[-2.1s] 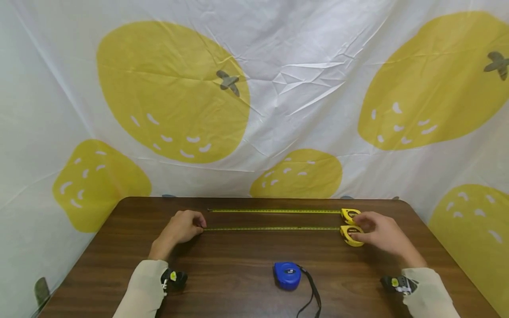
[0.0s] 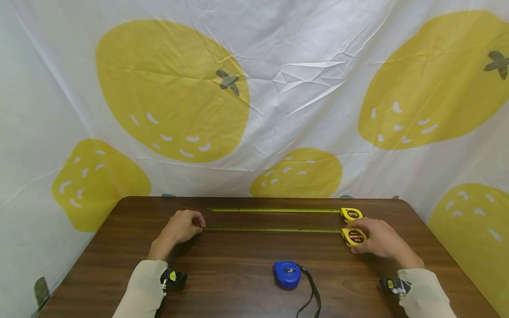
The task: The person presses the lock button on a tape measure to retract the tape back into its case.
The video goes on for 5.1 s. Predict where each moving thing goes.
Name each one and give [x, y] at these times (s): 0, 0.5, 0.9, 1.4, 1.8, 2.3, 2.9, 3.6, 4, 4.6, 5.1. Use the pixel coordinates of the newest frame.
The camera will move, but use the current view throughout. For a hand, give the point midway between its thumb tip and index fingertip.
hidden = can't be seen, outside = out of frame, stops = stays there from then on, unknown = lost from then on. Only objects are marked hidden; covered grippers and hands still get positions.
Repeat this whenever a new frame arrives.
yellow tape measure with red and black label: [354, 237] [354, 237] [354, 235] [357, 227] [359, 224] stops
left hand: [209, 224] [209, 224] [208, 222] [206, 216] [205, 212] [204, 209] [205, 209] stops
right hand: [346, 235] [345, 235] [345, 233] [347, 226] [348, 223] [347, 222] [348, 223] [348, 224] [348, 222] [348, 217] [346, 218]

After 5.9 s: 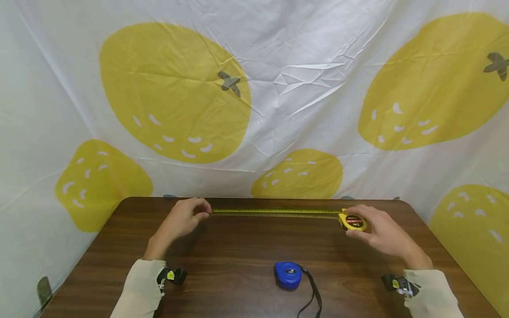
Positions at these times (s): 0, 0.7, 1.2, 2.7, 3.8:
yellow tape measure with red and black label: [353, 223] [347, 223] [341, 224] [325, 227] [310, 233]
left hand: [215, 210] [220, 211] [223, 211] [239, 215] [254, 222]
right hand: [342, 219] [336, 220] [331, 221] [315, 224] [302, 229]

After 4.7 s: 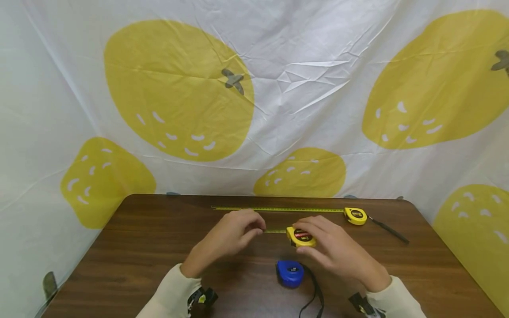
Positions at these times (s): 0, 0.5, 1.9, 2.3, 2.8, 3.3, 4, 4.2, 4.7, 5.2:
yellow tape measure with red and black label: [301, 237] [297, 240] [291, 246] [302, 242] [317, 250] [321, 257] [322, 265] [322, 266] [323, 266] [325, 270]
left hand: [266, 226] [270, 229] [276, 233] [266, 226] [255, 223] [247, 220] [240, 215] [237, 213] [232, 212] [229, 207]
right hand: [294, 233] [290, 237] [285, 242] [294, 237] [306, 245] [312, 256] [315, 265] [315, 267] [314, 265] [321, 226]

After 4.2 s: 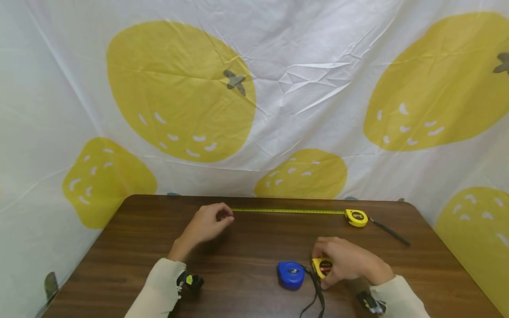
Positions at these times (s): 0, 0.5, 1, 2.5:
left hand: [237, 214] [233, 213] [230, 208] [217, 204]
right hand: [316, 269] [315, 266] [322, 227] [355, 210]

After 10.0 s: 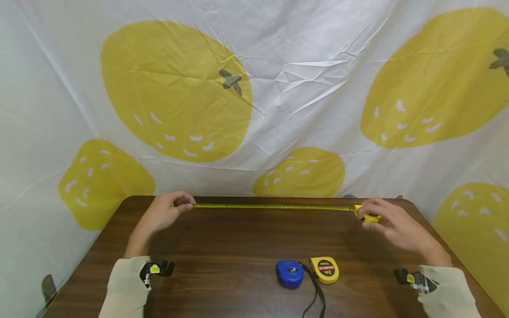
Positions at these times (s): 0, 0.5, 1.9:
left hand: [201, 202] [201, 202] [212, 202]
right hand: [356, 219] [356, 210] [349, 211]

